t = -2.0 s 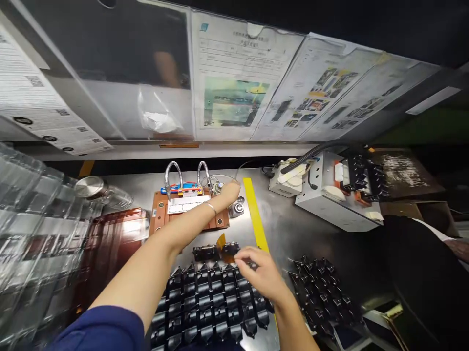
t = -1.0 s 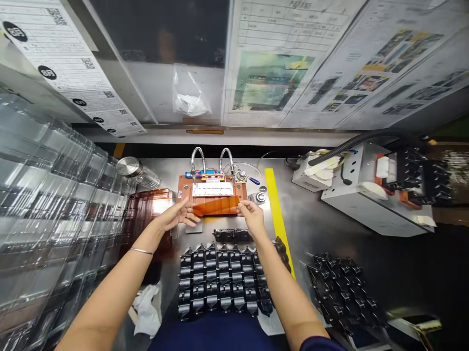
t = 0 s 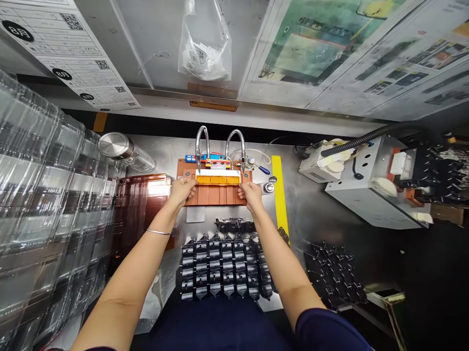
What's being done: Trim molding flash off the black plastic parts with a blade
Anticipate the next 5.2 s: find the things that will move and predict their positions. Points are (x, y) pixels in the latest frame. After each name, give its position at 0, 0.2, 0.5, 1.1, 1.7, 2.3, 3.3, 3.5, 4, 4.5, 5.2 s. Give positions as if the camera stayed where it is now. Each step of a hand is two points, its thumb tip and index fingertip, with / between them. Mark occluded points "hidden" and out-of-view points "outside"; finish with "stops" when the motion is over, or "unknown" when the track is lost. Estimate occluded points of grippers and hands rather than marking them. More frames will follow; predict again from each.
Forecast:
long black plastic part: (236, 225) (236, 225) (236, 225) (227, 198) (220, 179) (218, 177) (183, 249) (149, 258) (150, 262) (187, 257) (189, 246)
small gray wiping cloth: (195, 214) (195, 214) (195, 214) (195, 214) (195, 214) (195, 214) (197, 213) (197, 212) (225, 217) (275, 183) (275, 193)
blue valve lever: (264, 170) (264, 170) (264, 170) (264, 170) (261, 172) (268, 159) (266, 164) stops
left hand: (198, 181)/(195, 184) (199, 181)/(194, 183) (199, 181)/(193, 185) (201, 212)/(202, 207) (209, 192)/(212, 187) (209, 191)/(211, 187) (168, 291)/(157, 284) (121, 318)/(119, 300) (114, 327)/(126, 293) (169, 319)/(169, 291) (151, 308)/(168, 276)
right hand: (237, 183)/(242, 187) (237, 182)/(241, 187) (239, 208)/(241, 204) (225, 202)/(221, 207) (255, 178)/(255, 173) (264, 163)/(265, 162) (188, 283)/(189, 270) (193, 220)/(199, 212) (220, 224)/(218, 222) (272, 189)/(283, 180) (285, 198)/(265, 190)

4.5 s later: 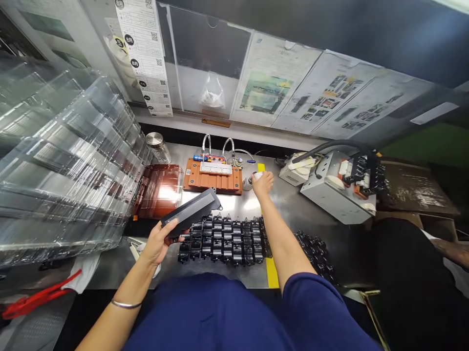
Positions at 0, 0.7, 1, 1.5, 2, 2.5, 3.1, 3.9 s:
long black plastic part: (191, 212) (193, 202) (198, 203) (185, 210) (187, 210) (185, 207) (188, 207) (173, 225)
small gray wiping cloth: (257, 177) (255, 181) (192, 221) (254, 182) (253, 181) (248, 179) (214, 196) (220, 198)
left hand: (181, 222)/(179, 218) (174, 208)/(180, 210) (180, 211)/(181, 214) (166, 220)/(172, 220) (165, 216)/(173, 218) (162, 215)/(172, 216) (170, 216)/(175, 217) (138, 243)/(154, 237)
right hand: (253, 177)/(261, 173) (258, 176)/(248, 176) (191, 234)/(189, 220) (250, 183)/(255, 180) (248, 184)/(252, 179) (251, 175)/(244, 178) (204, 211)/(203, 201) (216, 201)/(220, 196)

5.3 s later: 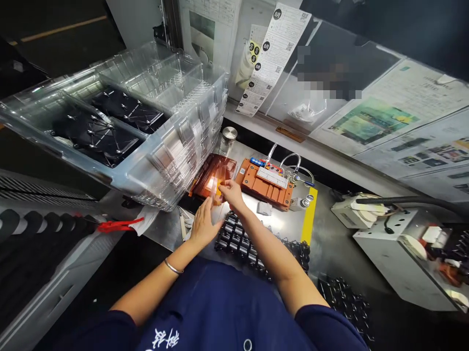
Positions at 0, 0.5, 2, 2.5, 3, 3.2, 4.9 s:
amber film strip: hidden hidden (320, 224) (295, 216) (281, 203) (274, 187) (270, 180)
left hand: (221, 217)/(214, 204) (221, 213)/(227, 212) (225, 170)/(225, 163) (317, 191)/(316, 186) (306, 192)/(296, 195) (267, 170)/(266, 183) (258, 175)/(257, 176)
right hand: (217, 184)/(217, 186) (219, 210)/(218, 208) (331, 231)/(324, 229) (309, 222)/(302, 220) (305, 201)/(302, 202) (296, 190)/(292, 193) (284, 188)/(287, 192)

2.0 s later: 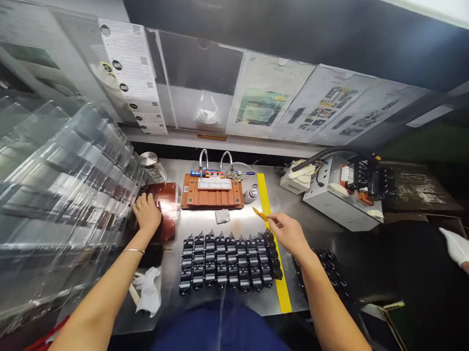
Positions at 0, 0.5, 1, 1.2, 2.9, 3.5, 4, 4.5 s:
amber film strip: (261, 214) (238, 218) (223, 211) (218, 194) (215, 187) stops
long black plastic part: hidden hidden hidden hidden hidden (270, 250) (261, 218) (214, 193)
left hand: (156, 202)/(155, 193) (258, 178)/(257, 174) (244, 187)/(240, 192) (202, 181)/(207, 194) (200, 188)/(198, 190) (195, 207)/(195, 208) (185, 215)/(186, 216) (209, 198)/(212, 196)
right hand: (268, 220)/(263, 220) (250, 220)/(245, 220) (242, 198)/(241, 200) (236, 189)/(236, 191) (229, 189)/(233, 191) (267, 256)/(270, 256) (260, 229)/(262, 223) (223, 201)/(222, 196)

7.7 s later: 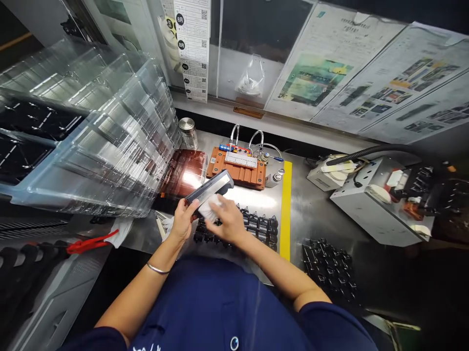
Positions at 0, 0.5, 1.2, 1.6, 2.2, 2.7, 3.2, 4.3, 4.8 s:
small gray wiping cloth: (210, 207) (253, 200) stops
long black plastic part: (210, 190) (10, 120) (18, 101) (82, 75) (120, 86) stops
large amber film sheet: (185, 174) (185, 174) (185, 174) (185, 174) (185, 174) (185, 174) (189, 172) hidden (208, 176)
left hand: (200, 200)/(194, 201) outside (2, 100)/outside (92, 83)/(71, 65) (172, 199)/(179, 185) (182, 196)/(189, 184) (190, 190)/(192, 185) (286, 260)/(282, 252) (290, 268)/(280, 255)
right hand: (213, 212)/(215, 196) (272, 161)/(271, 160) (281, 157)/(275, 157) (273, 177)/(273, 171) (252, 173)/(255, 168) (271, 159)/(275, 156) (263, 160)/(268, 156) unknown

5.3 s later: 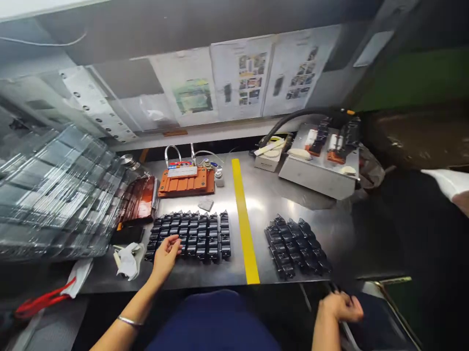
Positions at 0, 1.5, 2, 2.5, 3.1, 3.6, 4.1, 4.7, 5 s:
amber film strip: hidden hidden hidden (137, 193) (168, 185) (177, 172) (183, 173) stops
large amber film sheet: (138, 199) (122, 192) (129, 202) (136, 194) (136, 196) (137, 192) stops
left hand: (182, 240)/(177, 238) (116, 210)/(121, 208) (122, 210)/(130, 209) (113, 204)/(120, 206) (119, 206)/(116, 203) (161, 168)/(166, 177) (171, 175)/(168, 177) stops
right hand: (333, 266)/(343, 263) (117, 209)/(119, 208) (123, 209)/(122, 211) (139, 192)/(145, 195) (170, 189)/(168, 189) (188, 170)/(192, 173) unknown

